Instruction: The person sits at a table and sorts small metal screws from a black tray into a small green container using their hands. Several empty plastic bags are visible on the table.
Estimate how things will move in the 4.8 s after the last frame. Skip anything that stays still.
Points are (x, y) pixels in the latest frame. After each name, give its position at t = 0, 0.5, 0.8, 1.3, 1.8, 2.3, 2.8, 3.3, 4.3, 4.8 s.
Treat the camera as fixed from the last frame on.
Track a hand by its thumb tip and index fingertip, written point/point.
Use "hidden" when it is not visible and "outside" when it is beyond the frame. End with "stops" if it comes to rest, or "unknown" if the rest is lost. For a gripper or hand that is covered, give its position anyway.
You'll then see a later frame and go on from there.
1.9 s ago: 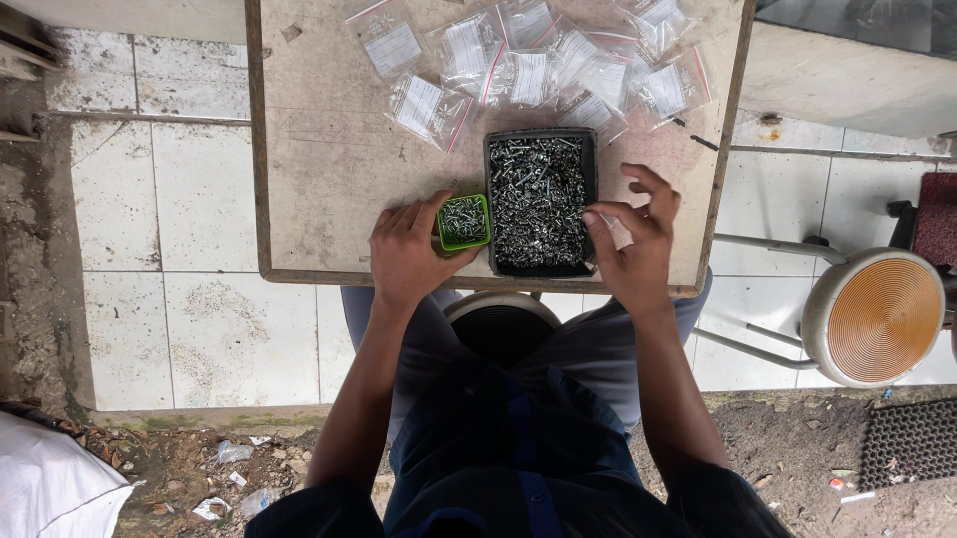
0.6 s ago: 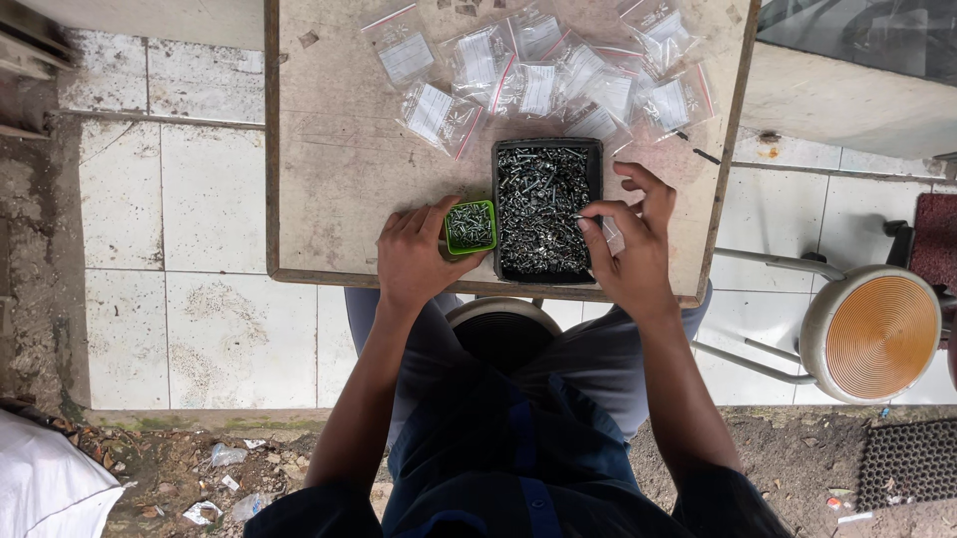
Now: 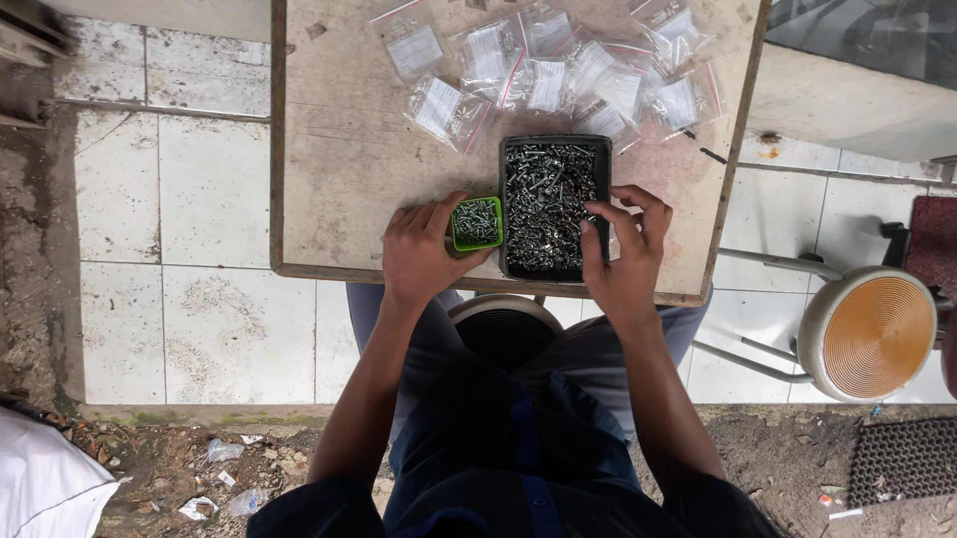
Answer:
right hand: (586, 219)/(585, 206) (550, 235)/(542, 230) (549, 224)/(537, 219) (604, 220)/(598, 207) (582, 241)/(586, 236) (580, 246)/(582, 240) (566, 244)/(565, 240) (600, 225)/(599, 223) (569, 234)/(579, 234) (568, 239)/(573, 235)

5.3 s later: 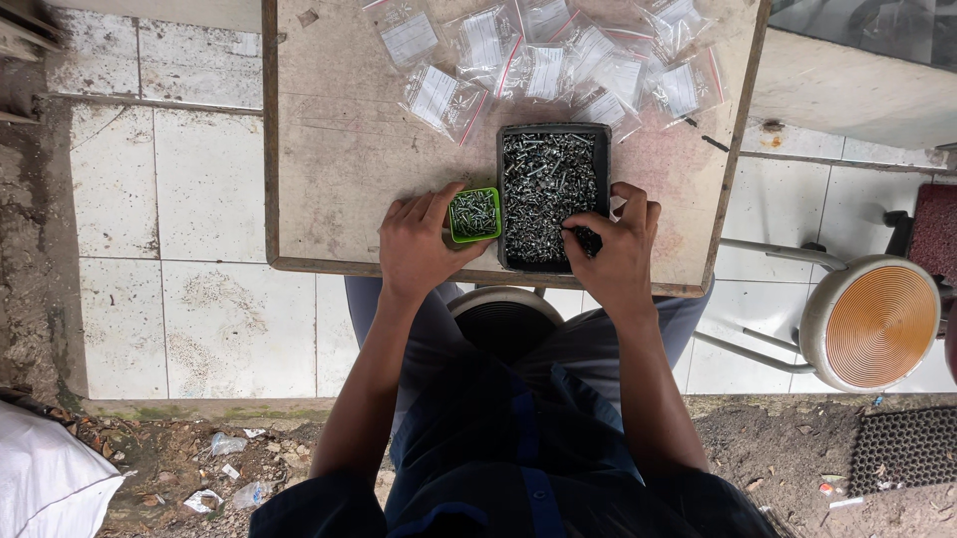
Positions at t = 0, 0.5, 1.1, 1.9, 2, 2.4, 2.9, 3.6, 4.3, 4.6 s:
small metal screw: hidden (560, 225) (543, 236) hidden hidden hidden hidden hidden hidden hidden
right hand: (567, 230)/(570, 227) (561, 231)/(569, 225) (544, 234)/(553, 234) (596, 224)/(602, 212) (587, 221)/(591, 207) (634, 213)/(632, 197) (626, 205)/(624, 191) (598, 216)/(591, 216) (580, 224)/(584, 219) (573, 219)/(578, 220)

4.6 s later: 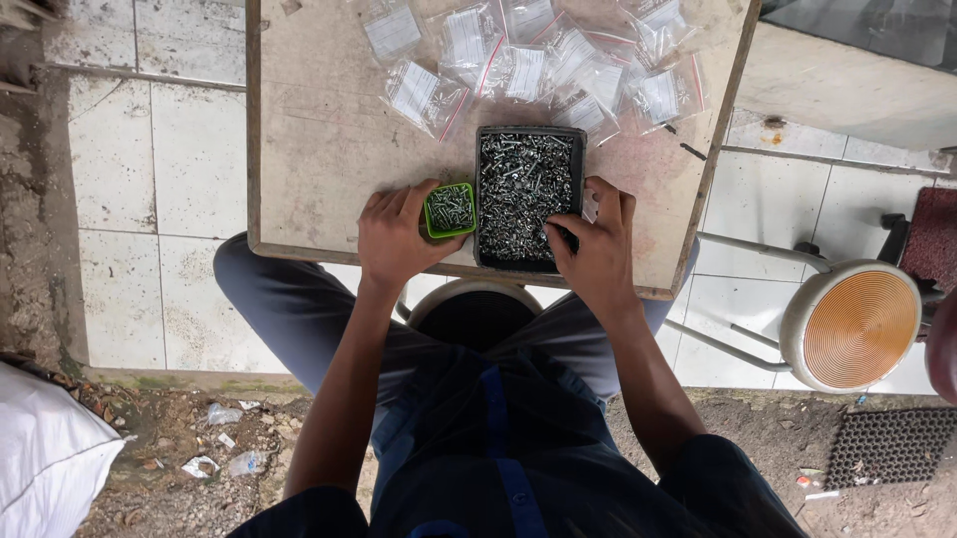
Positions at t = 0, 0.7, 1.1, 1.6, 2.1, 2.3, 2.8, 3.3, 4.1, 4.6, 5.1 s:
right hand: (548, 221)/(552, 222) (550, 220)/(552, 218) (482, 219)/(482, 210) (548, 194)/(546, 186) (548, 200)/(548, 206) (548, 189)/(542, 176) (558, 197)/(554, 160) (558, 214)/(540, 205) (568, 233)/(529, 208) (571, 219)/(539, 203) (540, 218)/(533, 201)

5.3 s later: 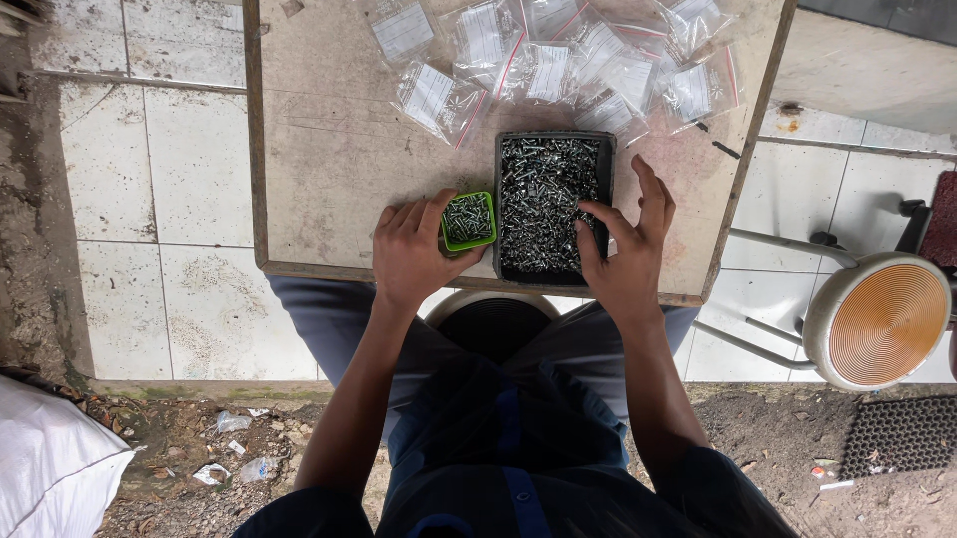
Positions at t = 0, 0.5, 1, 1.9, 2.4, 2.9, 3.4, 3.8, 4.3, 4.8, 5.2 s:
small metal screw: hidden hidden hidden hidden hidden hidden hidden hidden (537, 167) (483, 204) hidden
right hand: (581, 219)/(577, 203) (571, 216)/(568, 199) (546, 229)/(550, 230) (577, 213)/(567, 197) (567, 217)/(530, 199) (569, 202)/(547, 164) (579, 194)/(553, 166) (552, 176)/(541, 161) (540, 176)/(538, 171) (490, 209)/(484, 197) (593, 216)/(590, 198)

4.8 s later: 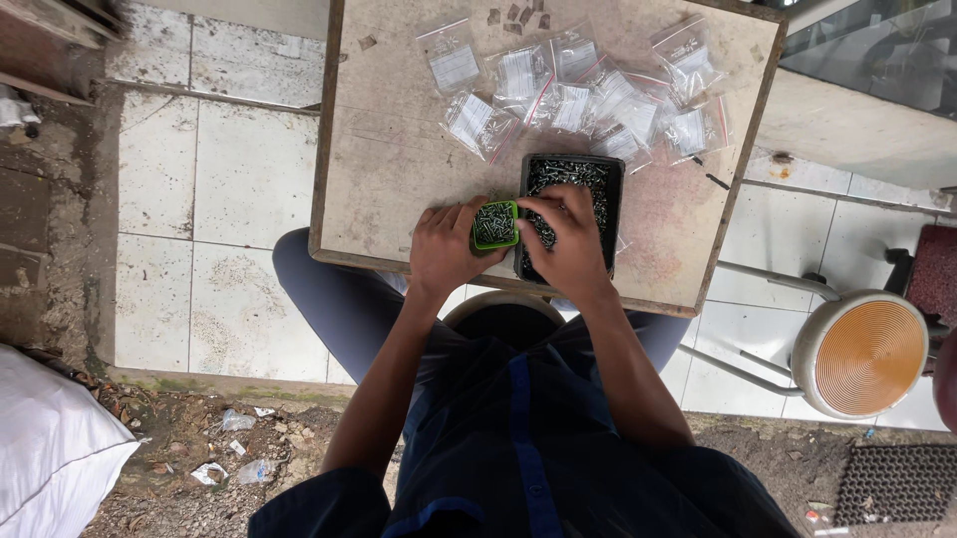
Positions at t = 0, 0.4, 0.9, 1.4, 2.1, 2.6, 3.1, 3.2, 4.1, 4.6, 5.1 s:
right hand: (521, 214)/(517, 204) (605, 228)/(604, 212) (618, 228)/(613, 215) (613, 230)/(606, 234) (587, 222)/(586, 221) (576, 222)/(581, 219) (578, 224)/(586, 222) (582, 221)/(589, 220) (607, 208)/(606, 206) (608, 200)/(618, 194) (591, 222)/(591, 212)

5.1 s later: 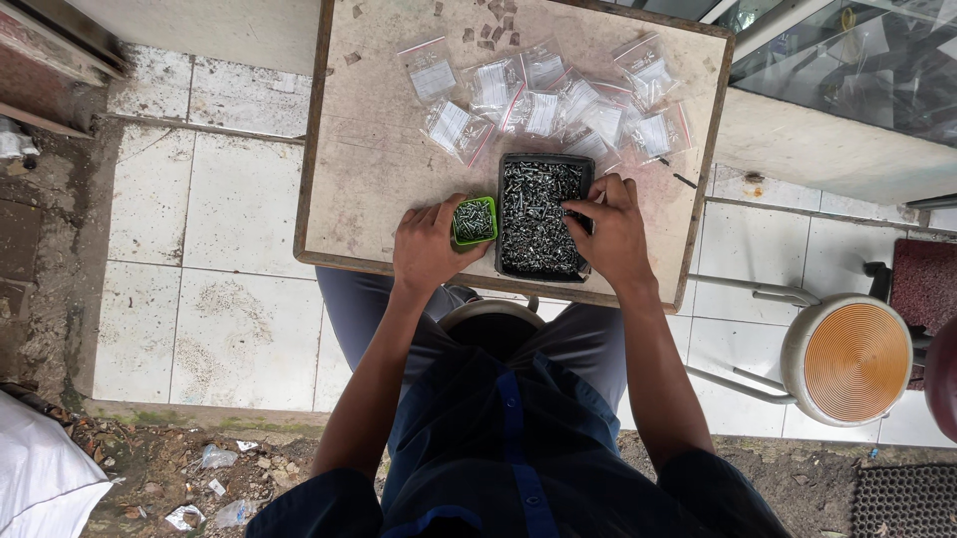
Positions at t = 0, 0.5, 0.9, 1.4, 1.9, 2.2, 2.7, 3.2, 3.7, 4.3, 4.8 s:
small metal screw: hidden hidden hidden (549, 216) (599, 214) (599, 221) (605, 219) (627, 210) hidden hidden hidden
right hand: (567, 217)/(565, 206) (566, 214)/(570, 210) (521, 222)/(524, 214) (553, 219)/(556, 216) (599, 222)/(602, 211) (601, 227)/(599, 214) (608, 226)/(607, 214) (619, 218)/(624, 208) (518, 233)/(516, 213) (553, 242)/(551, 238) (549, 240)/(548, 239)

